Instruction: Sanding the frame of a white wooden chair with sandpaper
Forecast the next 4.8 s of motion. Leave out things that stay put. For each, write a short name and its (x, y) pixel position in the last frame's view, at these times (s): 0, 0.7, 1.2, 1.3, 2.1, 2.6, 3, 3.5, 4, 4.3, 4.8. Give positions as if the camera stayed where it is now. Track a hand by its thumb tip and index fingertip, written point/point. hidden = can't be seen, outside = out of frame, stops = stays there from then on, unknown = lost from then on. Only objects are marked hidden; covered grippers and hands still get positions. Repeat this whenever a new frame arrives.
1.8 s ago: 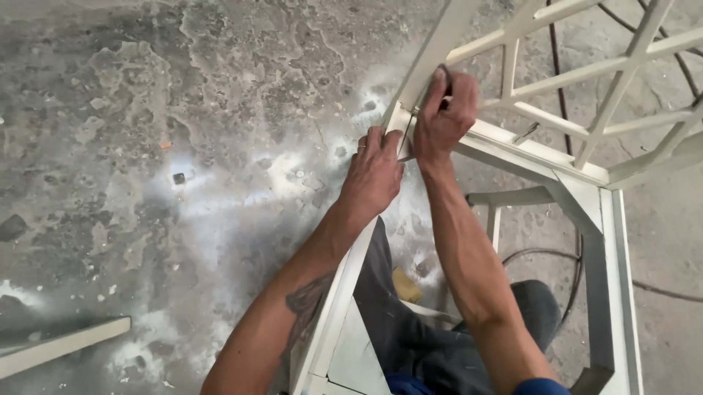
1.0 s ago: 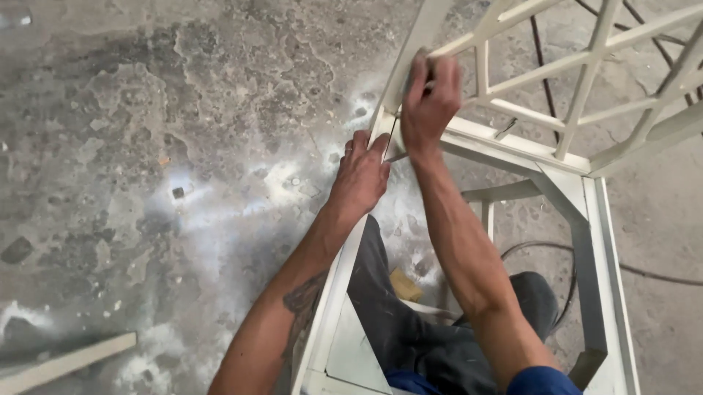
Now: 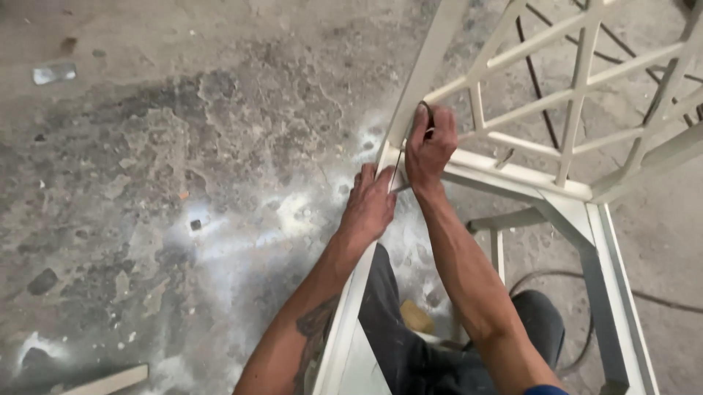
folded grey sandpaper: (427, 115) (442, 94) (451, 80) (457, 64) outside (482, 15) outside outside outside outside (511, 96)
left hand: (393, 196)/(393, 170) (394, 195)/(392, 169) (394, 196)/(393, 169) (393, 196)/(392, 169) (391, 196)/(393, 169) (392, 195)/(393, 168) (395, 196)/(392, 169) (391, 195)/(393, 169) (389, 196)/(391, 171) (390, 195)/(391, 170) (434, 158)/(417, 137)
right hand: (425, 104)/(425, 110) (439, 78)/(438, 81) (446, 62)/(447, 65) (451, 51)/(451, 54) outside outside outside outside outside outside (526, 48)/(509, 77)

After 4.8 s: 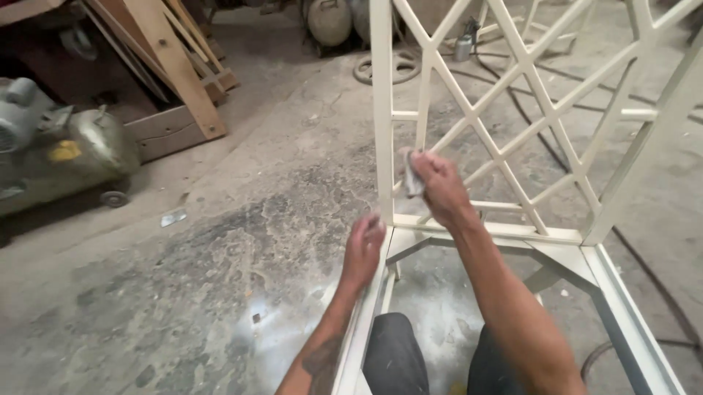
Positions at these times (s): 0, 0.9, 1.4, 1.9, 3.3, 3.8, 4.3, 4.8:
folded grey sandpaper: (413, 174) (394, 109) (394, 100) (393, 91) (391, 94) (399, 115) (397, 49) (417, 179)
left hand: (385, 222)/(381, 211) (407, 107)/(398, 119) (402, 100)/(393, 102) (402, 96)/(394, 95) (380, 103)/(386, 110) (399, 124)/(392, 114) (372, 76)/(393, 54) (430, 158)/(403, 165)
right hand: (411, 148)/(406, 165) (460, 200)/(459, 208) (469, 203)/(464, 206) (467, 203)/(461, 204) (470, 205)/(464, 204) (473, 201)/(467, 206) (474, 206)/(465, 207) (427, 178)/(411, 175)

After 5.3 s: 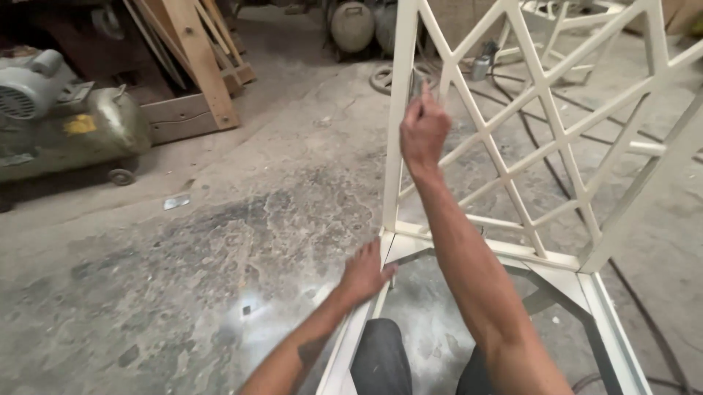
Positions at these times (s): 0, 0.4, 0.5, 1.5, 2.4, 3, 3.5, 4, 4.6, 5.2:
folded grey sandpaper: (420, 86) (419, 33) (419, 31) (423, 52) (421, 40) (420, 49) (421, 54) (452, 96) (479, 274) (501, 302)
left hand: (394, 262)/(376, 235) (393, 265)/(383, 249) (393, 265)/(383, 248) (391, 266)/(381, 249) (385, 267)/(382, 249) (380, 266)/(383, 249) (381, 267)/(384, 247) (388, 267)/(389, 253) (471, 273)/(466, 289) (495, 302)/(498, 299)
right hand: (414, 106)/(415, 86) (414, 41)/(420, 22) (417, 41)/(411, 31) (429, 59)/(424, 56) (427, 35)/(426, 30) (428, 47)/(420, 62) (429, 52)/(423, 70) (454, 118)/(443, 110) (490, 271)/(490, 270) (499, 320)/(516, 296)

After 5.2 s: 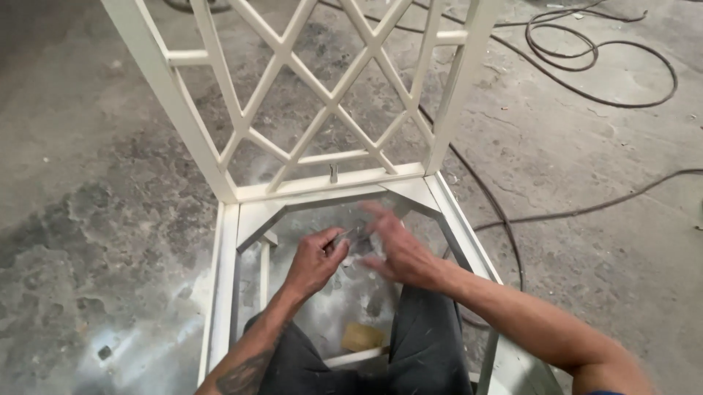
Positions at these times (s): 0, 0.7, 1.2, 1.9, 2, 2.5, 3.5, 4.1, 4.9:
folded grey sandpaper: (354, 237) (385, 194) (472, 64) (467, 69) (469, 68) (352, 247) (351, 212) (309, 215) (287, 179)
left hand: (348, 240)/(351, 234) (342, 240)/(343, 216) (337, 250)/(349, 228) (338, 261)/(352, 235) (335, 254)/(345, 234) (341, 234)/(340, 235) (342, 208)/(340, 206) (305, 213)/(301, 209) (242, 212)/(250, 214)
right hand: (353, 261)/(363, 229) (381, 202)/(384, 196) (454, 51)/(468, 68) (456, 53)/(469, 73) (452, 55)/(468, 79) (351, 244)/(356, 251) (356, 217)/(355, 206) (314, 228)/(316, 215) (286, 178)/(291, 184)

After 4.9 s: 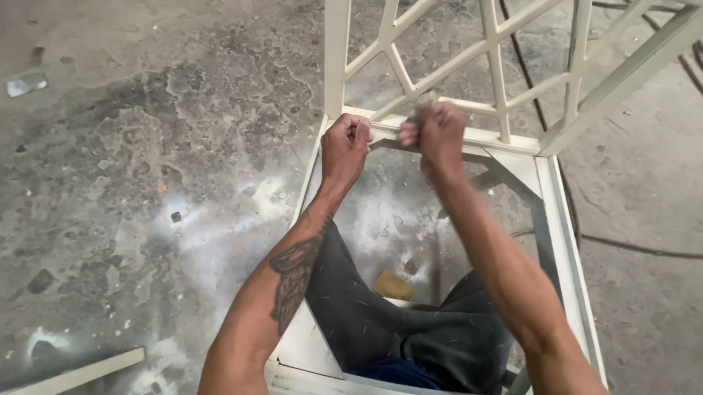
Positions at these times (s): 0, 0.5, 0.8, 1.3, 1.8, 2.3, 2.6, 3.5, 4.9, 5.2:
folded grey sandpaper: (423, 106) (415, 117) (416, 112) (444, 119) (423, 119) (416, 123) (385, 129) (390, 121) (490, 138) (490, 140)
left hand: (366, 127)/(372, 131) (370, 132)/(377, 127) (366, 129)/(373, 123) (365, 132)/(373, 121) (368, 130)/(376, 121) (366, 147)/(363, 119) (366, 146)/(375, 123) (373, 145)/(377, 124) (423, 174)/(425, 170) (422, 173)/(423, 171)
right hand: (422, 106)/(424, 114) (417, 119)/(416, 118) (417, 110)/(417, 109) (442, 112)/(441, 110) (427, 121)/(426, 127) (414, 135)/(410, 148) (388, 129)/(381, 144) (388, 141)/(392, 123) (493, 157)/(491, 136) (500, 153)/(492, 136)

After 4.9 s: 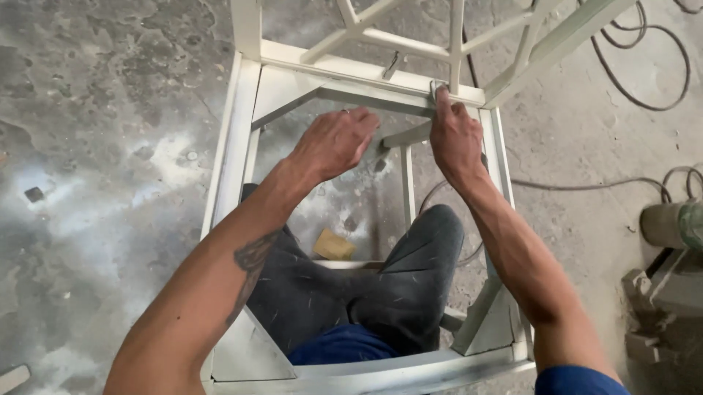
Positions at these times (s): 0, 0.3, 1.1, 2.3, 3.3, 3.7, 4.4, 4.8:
folded grey sandpaper: (437, 92) (438, 95) (438, 89) (447, 97) (517, 185) (502, 169) (504, 175) (505, 179)
white wooden lattice-back chair frame: (379, 83) (379, 83) (379, 83) (379, 83) (392, 70) (389, 61) (334, 83) (386, 52)
left hand: (368, 139)/(369, 134) (366, 138)/(367, 135) (363, 137)/(363, 136) (397, 135)/(397, 97) (246, 120)/(217, 63) (236, 71)/(218, 22) (231, 86)/(217, 74) (224, 111)/(199, 75)
right hand: (440, 114)/(439, 90) (449, 111)/(441, 91) (440, 108)/(439, 90) (446, 119)/(436, 91) (509, 204)/(517, 174) (488, 179)/(497, 156) (488, 207)/(490, 201) (493, 183)/(501, 160)

